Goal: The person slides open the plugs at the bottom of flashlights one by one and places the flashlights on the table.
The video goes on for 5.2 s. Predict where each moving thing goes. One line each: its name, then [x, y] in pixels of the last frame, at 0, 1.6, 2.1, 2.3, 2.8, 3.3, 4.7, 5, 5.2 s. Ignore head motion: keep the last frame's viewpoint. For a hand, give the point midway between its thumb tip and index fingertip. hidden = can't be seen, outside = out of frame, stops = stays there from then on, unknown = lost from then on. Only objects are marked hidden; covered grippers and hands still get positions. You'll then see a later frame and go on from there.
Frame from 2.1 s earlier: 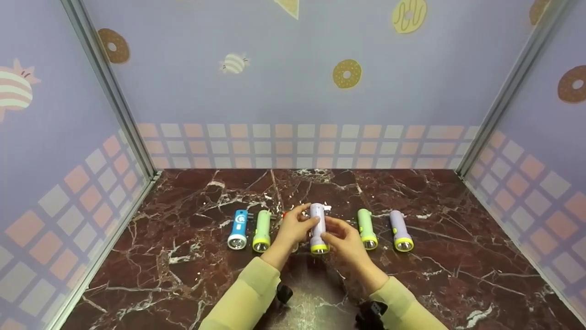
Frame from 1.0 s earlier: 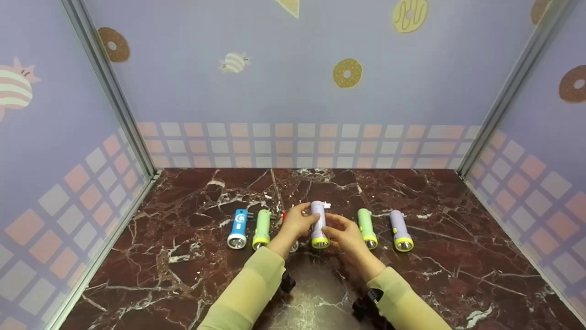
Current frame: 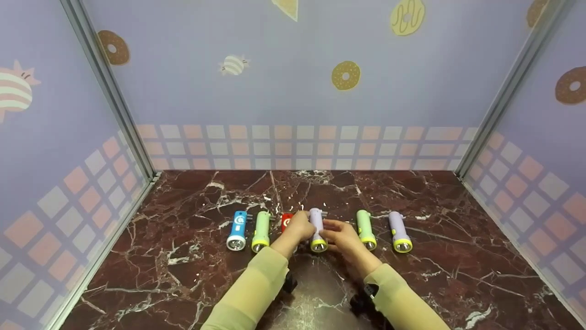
right hand: [318, 224] [313, 228] [314, 227] [315, 227] [319, 224] [327, 218] [364, 208] [365, 212] [365, 215]

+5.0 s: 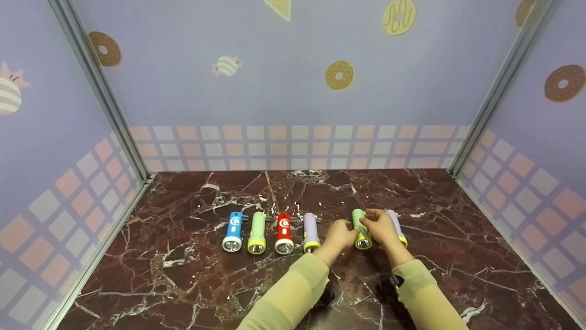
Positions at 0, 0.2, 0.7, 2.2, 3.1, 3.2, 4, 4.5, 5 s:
green flashlight with yellow rim: [361, 229] [360, 229] [360, 229] [350, 227] [341, 228] [339, 228] stops
left hand: [350, 223] [352, 224] [358, 232] [348, 230] [336, 229] [335, 230] [331, 233] stops
right hand: [361, 211] [361, 214] [359, 216] [349, 215] [341, 215] [339, 216] [335, 218] stops

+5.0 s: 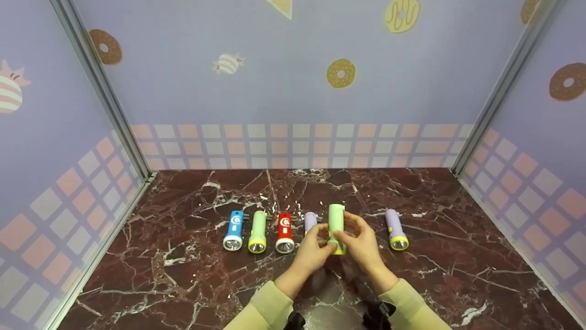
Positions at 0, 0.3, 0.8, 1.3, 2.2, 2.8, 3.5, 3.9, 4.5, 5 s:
green flashlight with yellow rim: [336, 229] [334, 231] [327, 236] [325, 239] stops
left hand: [330, 231] [325, 224] [317, 217] [318, 218] stops
right hand: [336, 219] [333, 219] [326, 224] [322, 228] stops

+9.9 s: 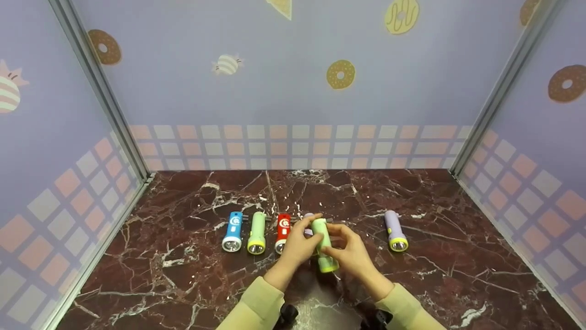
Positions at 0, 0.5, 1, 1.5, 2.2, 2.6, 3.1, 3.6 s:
green flashlight with yellow rim: [323, 244] [325, 242] [327, 238] [335, 231] [337, 228] [337, 229] [338, 229] [345, 227]
left hand: [318, 222] [317, 219] [319, 219] [326, 223] [330, 227] [330, 227] [331, 228] [338, 225]
right hand: [321, 233] [322, 231] [326, 227] [334, 221] [337, 218] [337, 219] [337, 219] [345, 217]

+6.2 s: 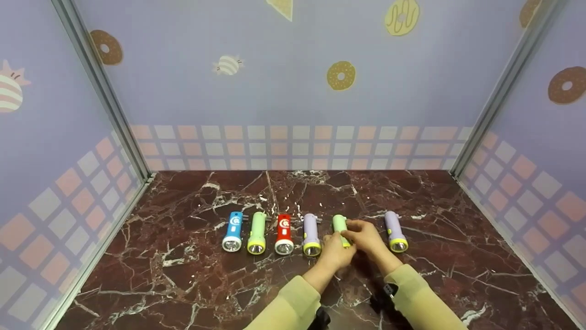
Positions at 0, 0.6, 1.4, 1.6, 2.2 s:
left hand: [346, 237] [346, 236] [346, 231] [345, 228] [351, 222]
right hand: [341, 224] [341, 225] [343, 224] [345, 223] [353, 217]

